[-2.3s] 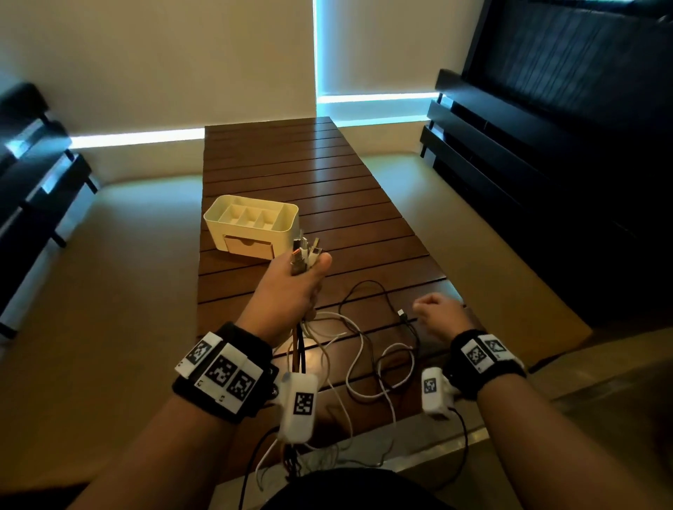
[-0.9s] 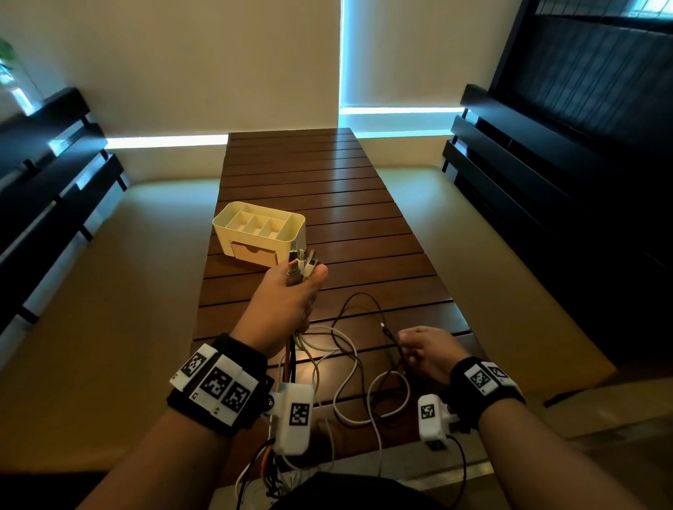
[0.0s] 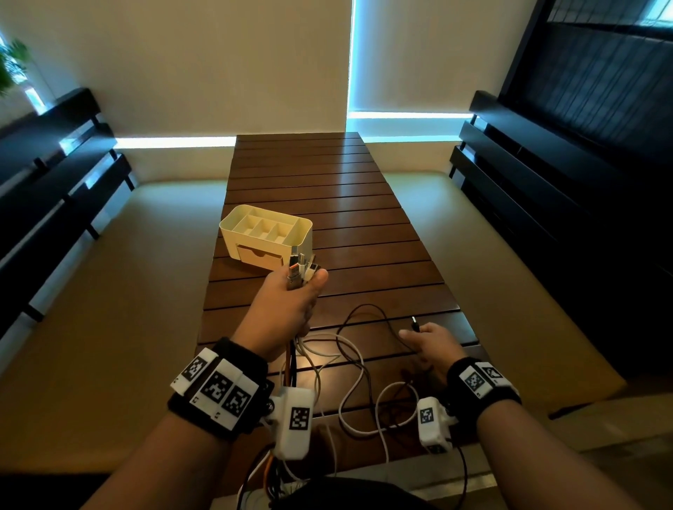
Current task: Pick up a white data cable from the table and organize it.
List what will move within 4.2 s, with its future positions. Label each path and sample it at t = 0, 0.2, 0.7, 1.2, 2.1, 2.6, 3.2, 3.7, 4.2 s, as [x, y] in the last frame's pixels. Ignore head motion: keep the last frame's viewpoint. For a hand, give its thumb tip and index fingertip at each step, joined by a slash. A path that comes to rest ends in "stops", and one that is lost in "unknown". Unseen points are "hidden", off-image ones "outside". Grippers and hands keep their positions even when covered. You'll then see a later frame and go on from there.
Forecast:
bundle of assorted data cables: [300, 279] [299, 276] [315, 267] [318, 269] [285, 256] [323, 274] [303, 296] [288, 278] [276, 262]
black data cable: [370, 306] [372, 301] [361, 312] [351, 319] [336, 305] [353, 278] [352, 331] [354, 276] [346, 264]
white data cable: [363, 432] [363, 432] [363, 432] [363, 432] [363, 432] [363, 432] [389, 374] [369, 347] [365, 344]
left hand: [323, 269]/[314, 286] [323, 267]/[318, 281] [337, 253]/[337, 281] [341, 259]/[340, 275] [322, 251]/[311, 254] [353, 283]/[346, 284] [322, 299]/[316, 305] [309, 278]/[305, 285] [298, 260]/[292, 261]
right hand: [400, 332]/[409, 337] [417, 305]/[410, 302] [355, 276]/[352, 272] [343, 278]/[344, 285] [347, 310]/[351, 319] [351, 281]/[346, 279] [385, 367]/[383, 359] [364, 275]/[363, 276] [363, 252]/[364, 240]

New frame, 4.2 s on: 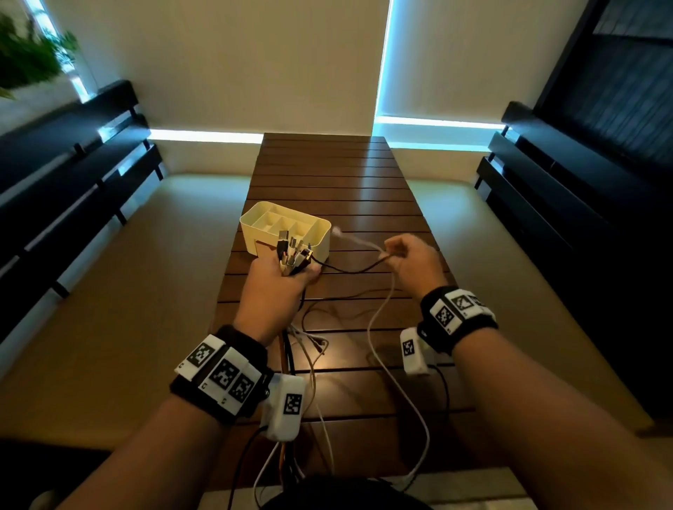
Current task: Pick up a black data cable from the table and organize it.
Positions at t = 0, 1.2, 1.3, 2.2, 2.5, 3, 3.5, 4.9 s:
bundle of assorted data cables: [292, 261] [313, 274] [318, 275] [302, 270] [326, 263] [339, 265] [306, 251] [324, 270]
black data cable: [363, 269] [351, 368] [355, 369] [367, 279] [372, 296] [379, 285] [362, 310] [377, 287]
left hand: [314, 261]/[308, 262] [334, 278]/[325, 278] [338, 280]/[331, 282] [323, 275]/[318, 280] [346, 262]/[343, 271] [346, 272]/[358, 267] [312, 255]/[318, 244] [333, 277]/[347, 266]
right hand: [381, 258]/[382, 246] [402, 427]/[418, 425] [407, 420]/[421, 420] [393, 279]/[388, 293] [386, 300]/[383, 307] [392, 291]/[392, 301] [392, 323]/[390, 329] [397, 299]/[397, 312]

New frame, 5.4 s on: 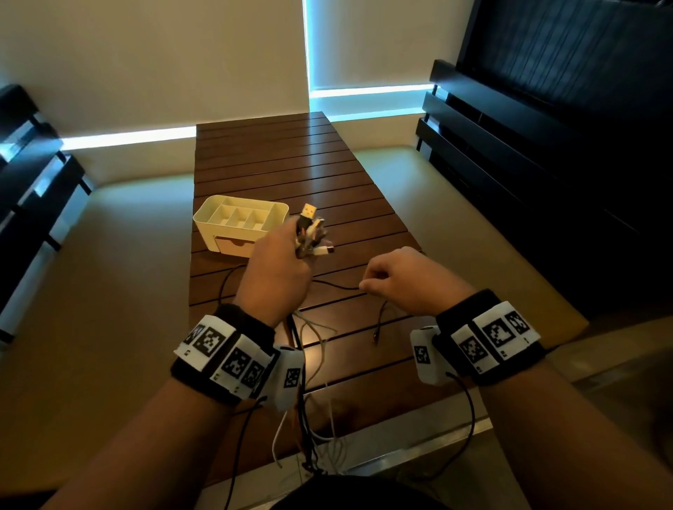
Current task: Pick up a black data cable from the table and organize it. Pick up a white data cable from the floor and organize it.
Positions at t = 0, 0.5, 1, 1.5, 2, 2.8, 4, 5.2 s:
bundle of assorted data cables: [309, 240] [274, 240] [331, 258] [301, 244] [319, 244] [334, 229] hidden hidden
black data cable: [342, 287] [346, 255] [358, 277] [348, 344] [376, 347] [395, 341] hidden hidden
left hand: [317, 247]/[327, 231] [282, 248]/[297, 235] [334, 266]/[351, 252] [313, 251]/[321, 246] [339, 243]/[347, 238] [358, 221]/[363, 233] unknown
right hand: [358, 280]/[361, 286] [374, 267]/[370, 281] [354, 275]/[359, 293] [368, 353]/[366, 363] [332, 307]/[321, 266] [350, 303]/[336, 282] unknown

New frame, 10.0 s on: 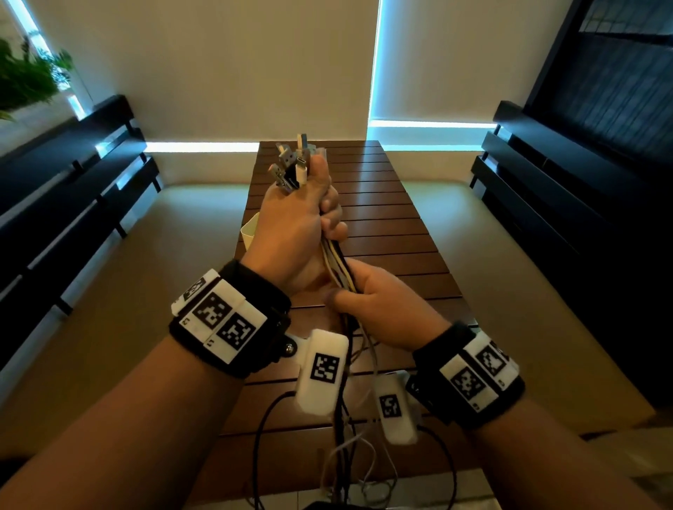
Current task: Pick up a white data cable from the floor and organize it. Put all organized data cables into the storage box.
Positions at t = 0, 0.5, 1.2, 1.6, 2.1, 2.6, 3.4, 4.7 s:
bundle of assorted data cables: [297, 174] [276, 172] [323, 210] [337, 236] [344, 248] [346, 250] [320, 204] [349, 259]
left hand: [323, 156]/[332, 182] [299, 150]/[309, 177] [354, 195]/[350, 215] [372, 234]/[368, 246] [382, 267]/[371, 270] [381, 275]/[366, 266] [360, 197]/[343, 208] [368, 285]/[362, 257]
right hand: [320, 295]/[317, 287] [325, 333]/[337, 339] [318, 316]/[322, 295] [379, 254]/[364, 198] [359, 228]/[337, 199] [354, 221]/[325, 216] [321, 331]/[318, 323] [385, 269]/[370, 242]

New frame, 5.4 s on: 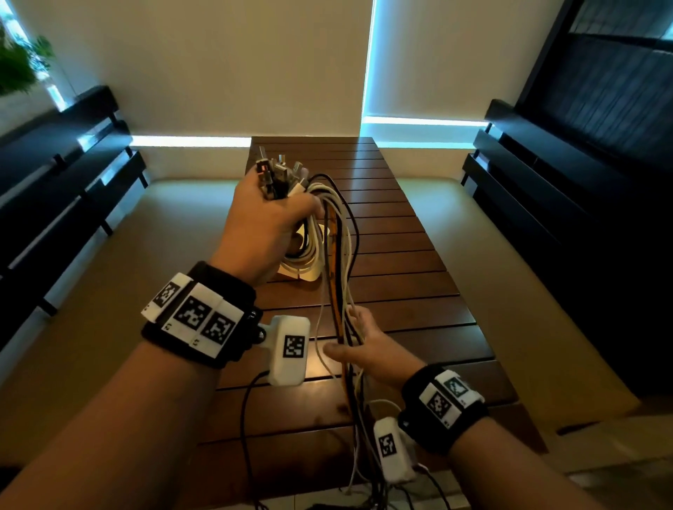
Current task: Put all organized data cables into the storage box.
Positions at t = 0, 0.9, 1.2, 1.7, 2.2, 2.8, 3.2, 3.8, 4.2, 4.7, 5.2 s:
bundle of assorted data cables: [284, 187] [193, 166] [245, 221] [290, 235] [282, 245] [273, 247] [284, 247] [281, 254] [297, 251] [276, 228] [286, 240]
left hand: [323, 205]/[305, 177] [233, 171]/[221, 165] [277, 234]/[266, 226] [318, 252]/[309, 235] [311, 263]/[301, 249] [303, 264]/[296, 248] [312, 268]/[304, 251] [310, 279]/[297, 260] [326, 267]/[319, 253] [307, 230]/[297, 230] [320, 250]/[304, 246]
right hand: [323, 345]/[336, 309] [357, 66]/[360, 79] [353, 228]/[361, 225] [401, 313]/[421, 276] [441, 323]/[452, 315] [411, 281]/[423, 283] [399, 237]/[390, 230] [360, 252]/[358, 236] [312, 281]/[302, 261] [337, 317]/[332, 296] [321, 277]/[310, 266]

